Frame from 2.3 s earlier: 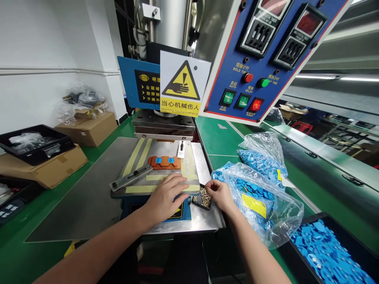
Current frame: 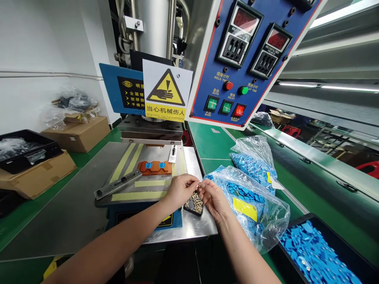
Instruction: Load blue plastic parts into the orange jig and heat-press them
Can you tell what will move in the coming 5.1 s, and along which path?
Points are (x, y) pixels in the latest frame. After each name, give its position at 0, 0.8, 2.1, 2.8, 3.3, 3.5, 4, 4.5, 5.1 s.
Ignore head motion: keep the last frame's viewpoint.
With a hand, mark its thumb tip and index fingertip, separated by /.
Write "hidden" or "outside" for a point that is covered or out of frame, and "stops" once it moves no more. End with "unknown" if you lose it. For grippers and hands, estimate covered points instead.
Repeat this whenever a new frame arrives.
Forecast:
left hand: (199, 181)/(202, 184) (183, 209)/(188, 205) (149, 161)/(152, 164) (145, 163)/(152, 165) (159, 175)/(165, 172) (179, 196)/(188, 192) (180, 200)/(184, 202) (142, 169)/(145, 171) (146, 165)/(151, 167)
right hand: (201, 183)/(204, 183) (197, 189)/(199, 188) (193, 187)/(193, 184) (193, 186)/(193, 183) (188, 194)/(188, 188) (187, 198)/(187, 191) (183, 201)/(185, 196) (185, 195)/(186, 192) (188, 191)/(188, 190)

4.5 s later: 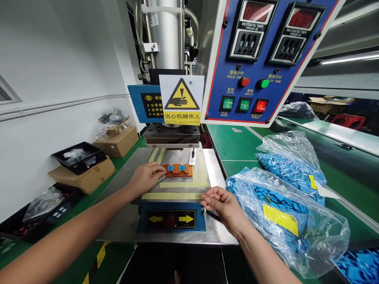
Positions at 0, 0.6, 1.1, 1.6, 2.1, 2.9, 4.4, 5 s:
left hand: (165, 172)/(167, 173) (168, 168)/(173, 170) (173, 173)/(174, 167) (204, 200)/(208, 200) (180, 167)/(182, 168) (180, 166)/(183, 167) (119, 204)/(120, 198) (117, 205)/(120, 199)
right hand: (206, 198)/(206, 196) (208, 195)/(209, 194) (210, 194)/(211, 192) (207, 196)/(207, 196) (221, 230)/(217, 234) (218, 215)/(214, 213) (188, 174)/(191, 176) (180, 166)/(179, 169)

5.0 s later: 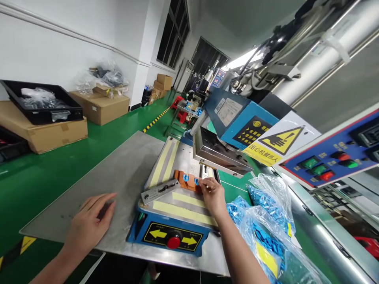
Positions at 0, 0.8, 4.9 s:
left hand: (114, 204)/(118, 196) (130, 228)/(135, 214) unknown
right hand: (201, 182)/(196, 184) (216, 239)/(217, 227) (254, 237)/(250, 228)

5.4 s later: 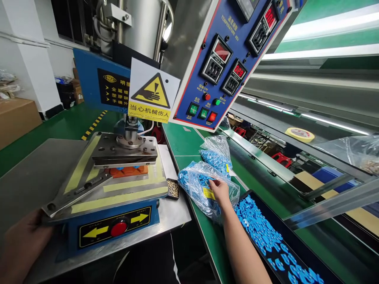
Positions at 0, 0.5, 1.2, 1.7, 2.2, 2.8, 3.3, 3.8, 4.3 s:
right hand: (209, 179)/(207, 181) (207, 178)/(206, 175) (199, 185)/(198, 180) (168, 218)/(166, 222) (166, 216)/(167, 221) (166, 216)/(168, 221) (166, 215)/(168, 220) (165, 216)/(168, 220) (155, 164)/(153, 164)

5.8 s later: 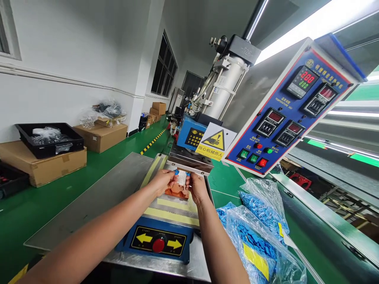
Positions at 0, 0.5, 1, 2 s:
small blue plastic part: (176, 172) (178, 184) hidden hidden
small blue plastic part: (188, 175) (184, 183) (205, 220) hidden
left hand: (179, 172)/(177, 177) (179, 185)/(177, 190) unknown
right hand: (190, 171)/(188, 179) (185, 174)/(184, 183) (206, 217)/(204, 220) outside

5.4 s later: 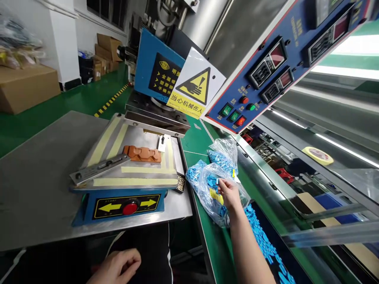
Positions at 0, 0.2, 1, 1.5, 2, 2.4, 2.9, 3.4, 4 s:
small blue plastic part: (217, 182) (196, 199) hidden hidden (140, 151) (141, 149) hidden hidden hidden
left hand: (141, 261)/(138, 274) (155, 240)/(162, 231) (131, 181)/(139, 180) (130, 153)/(138, 156) (135, 151)/(139, 154) (136, 160)/(139, 158) (134, 157)/(142, 153) stops
right hand: (219, 178)/(218, 181) (198, 202)/(199, 201) (219, 192)/(217, 197) (215, 190)/(216, 194) (215, 188)/(216, 187) (167, 171)/(168, 169) (151, 152)/(150, 153) stops

